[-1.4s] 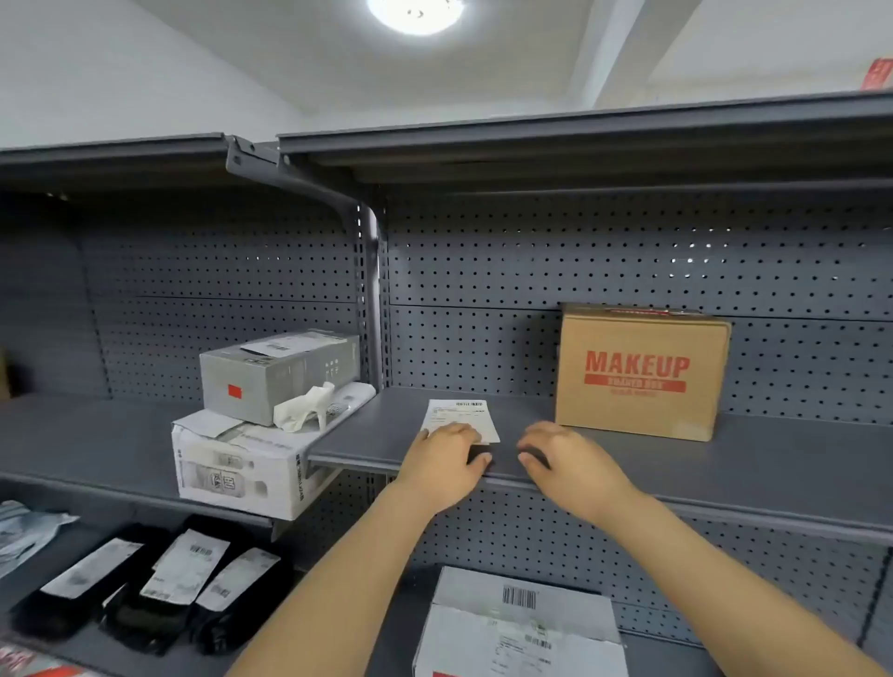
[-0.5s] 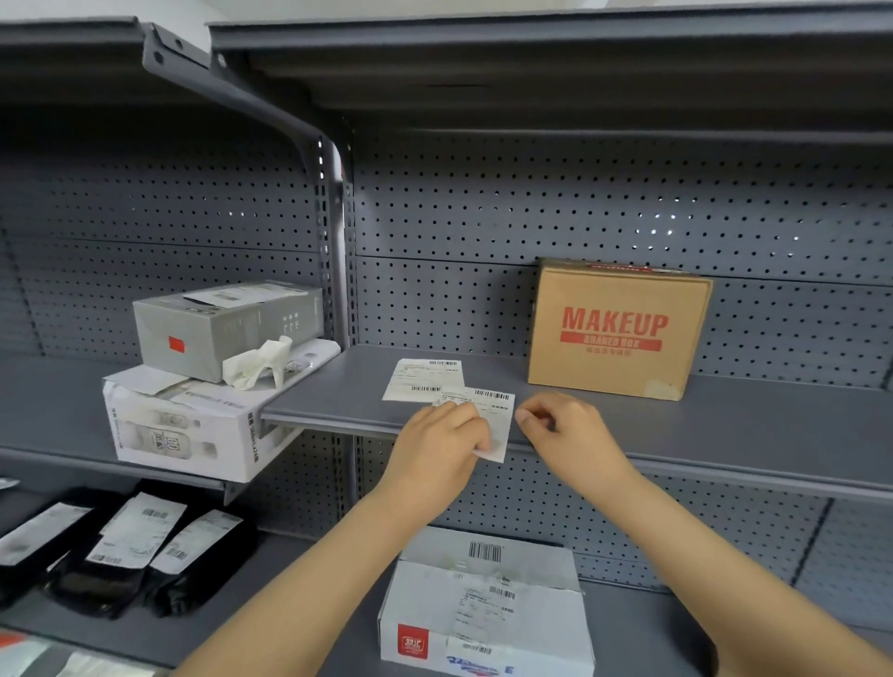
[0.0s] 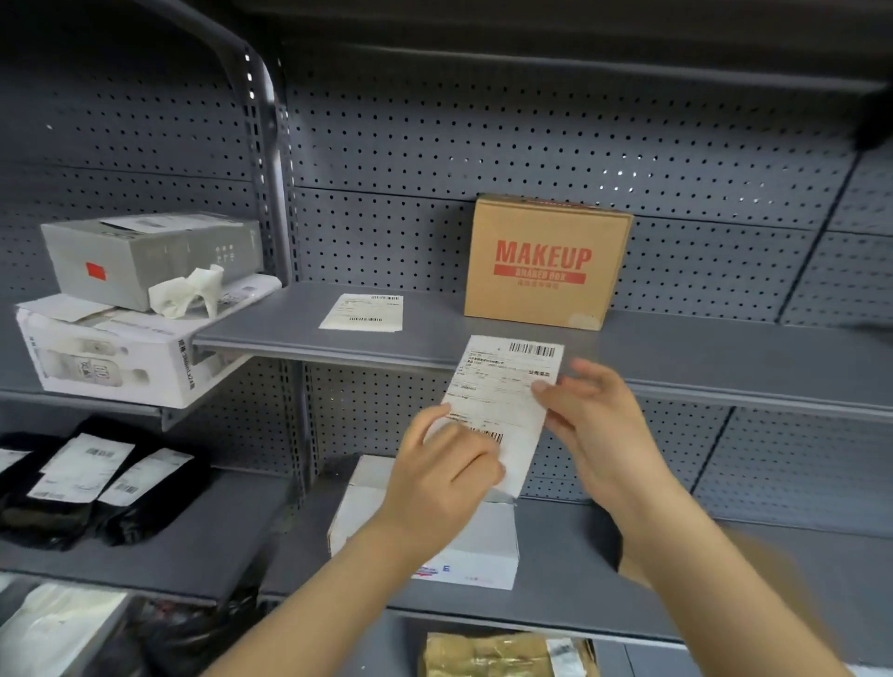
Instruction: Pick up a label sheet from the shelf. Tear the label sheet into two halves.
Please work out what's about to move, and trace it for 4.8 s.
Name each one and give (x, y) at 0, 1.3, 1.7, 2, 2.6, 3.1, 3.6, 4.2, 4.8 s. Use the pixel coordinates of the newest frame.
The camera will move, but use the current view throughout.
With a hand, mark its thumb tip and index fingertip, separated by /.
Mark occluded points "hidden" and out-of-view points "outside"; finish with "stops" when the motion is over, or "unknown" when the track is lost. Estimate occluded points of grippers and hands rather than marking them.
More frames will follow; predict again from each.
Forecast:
white printed shipping label: (495, 408) (587, 544) (592, 587) (589, 638) (623, 612) (595, 539) (579, 522) (564, 508) (540, 486)
translucent label backing sheet: hidden hidden hidden hidden hidden (625, 538) (627, 526) (638, 514) (644, 501)
left hand: (480, 443)/(482, 466) (579, 490)/(575, 499) (582, 503)/(558, 473) (643, 543)/(642, 550) (623, 544)/(632, 552) (568, 522)/(578, 530) (537, 505)/(546, 512) (513, 499)/(521, 504) (477, 485)/(487, 491)
right hand: (532, 385)/(553, 361) (684, 526)/(681, 539) (672, 530)/(669, 547) (645, 541)/(636, 551) (631, 547)/(637, 561) (649, 540)/(650, 554) (667, 539)/(665, 546) (698, 536)/(694, 537) (721, 535)/(721, 532)

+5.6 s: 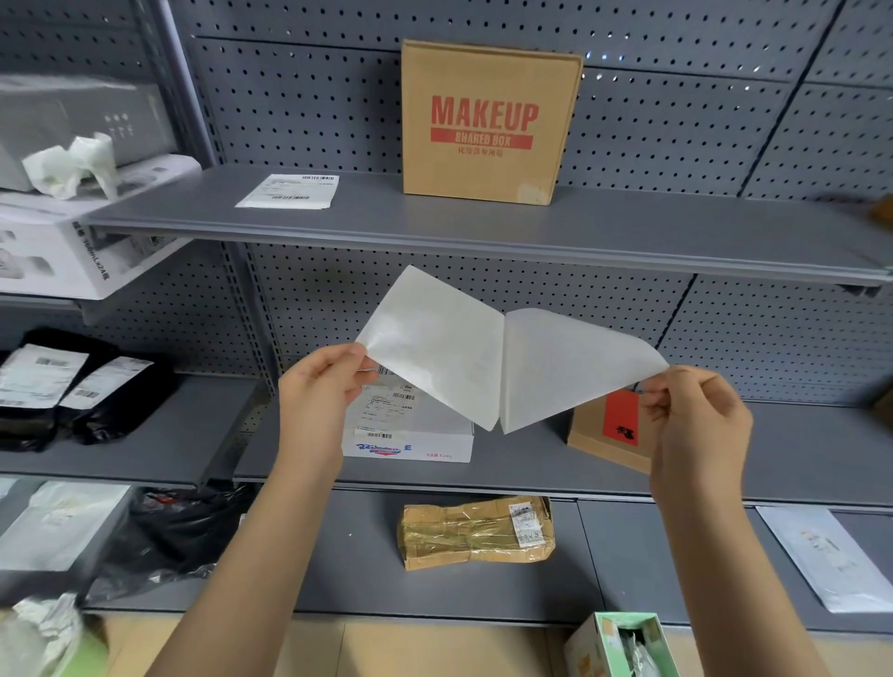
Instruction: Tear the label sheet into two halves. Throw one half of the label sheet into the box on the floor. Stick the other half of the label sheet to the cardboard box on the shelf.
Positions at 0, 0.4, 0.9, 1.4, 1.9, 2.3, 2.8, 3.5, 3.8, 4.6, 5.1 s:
white printed shipping label: (437, 345) (424, 349) (398, 352) (408, 396) (533, 453) (613, 476) (604, 554) (574, 587) (570, 588) (611, 594) (646, 546)
translucent label backing sheet: (572, 363) (585, 371) (614, 393) (697, 461) (760, 499) (827, 584) (723, 661) outside outside hidden hidden
left hand: (363, 350)/(372, 352) (344, 349)/(352, 349) (331, 350)/(337, 348) (395, 363)/(405, 363) (536, 409)/(544, 414) (604, 451)/(611, 459) (614, 519)/(619, 525) (575, 563)/(579, 568) (572, 565)/(577, 571) (604, 555)/(610, 561) (632, 545)/(635, 532)
right hand: (663, 385)/(662, 381) (684, 387)/(689, 385) (707, 392)/(710, 390) (754, 430)/(751, 430) (871, 566)/(854, 547) (892, 670)/(888, 659) outside outside outside (629, 590)/(629, 592) (679, 571)/(679, 574)

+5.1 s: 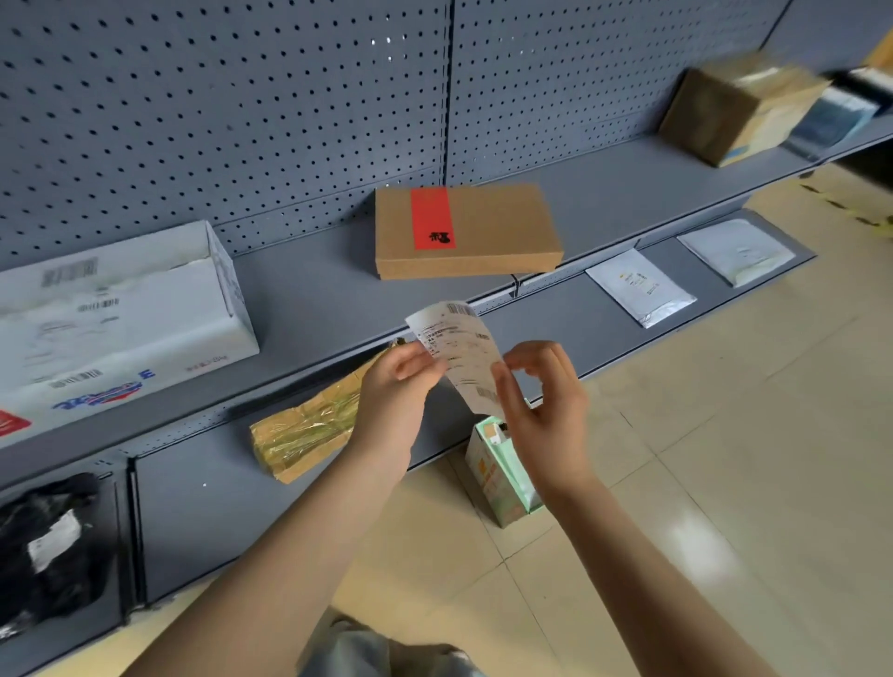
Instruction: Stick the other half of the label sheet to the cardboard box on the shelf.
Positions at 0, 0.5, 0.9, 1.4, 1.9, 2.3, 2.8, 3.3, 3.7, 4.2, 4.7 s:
white printed shipping label: (462, 356) (432, 258) (355, 189) (129, 27) outside hidden hidden hidden outside outside outside
left hand: (447, 363)/(447, 345) (387, 267)/(383, 242) (294, 187)/(262, 153) (53, 59)/(41, 69) outside unknown
right hand: (504, 367)/(505, 370) (511, 253)/(507, 262) (449, 175)/(451, 166) (276, 24)/(288, 36) outside outside unknown

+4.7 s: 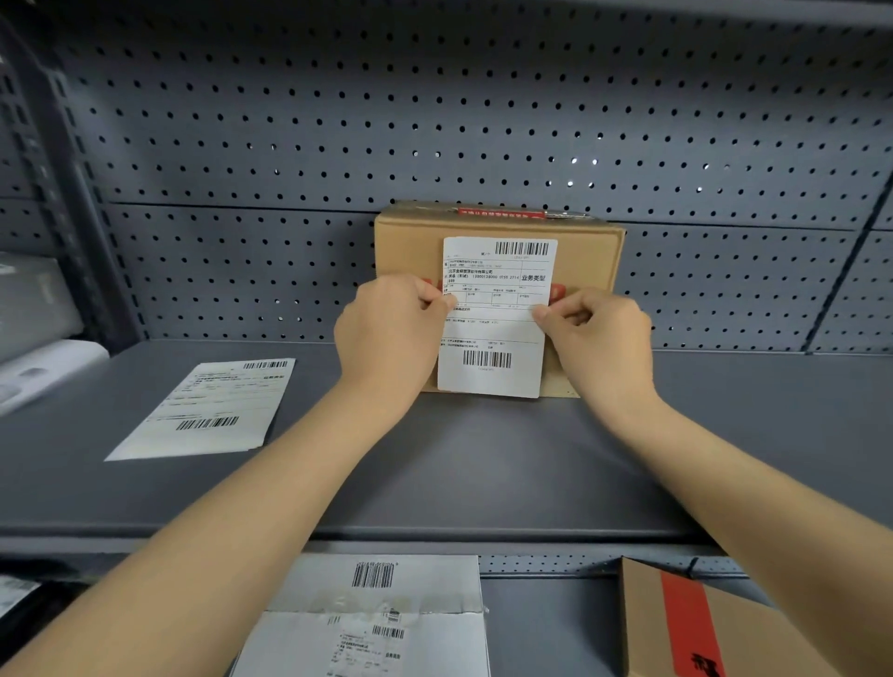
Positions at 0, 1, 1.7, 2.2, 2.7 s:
left hand: (450, 286)/(445, 298) (437, 319)/(476, 259) (439, 379)/(480, 339) (434, 392)/(488, 356) (421, 405)/(472, 374)
right hand: (537, 305)/(542, 322) (560, 328)/(521, 274) (572, 377)/(523, 336) (570, 399)/(527, 374) (580, 411)/(527, 402)

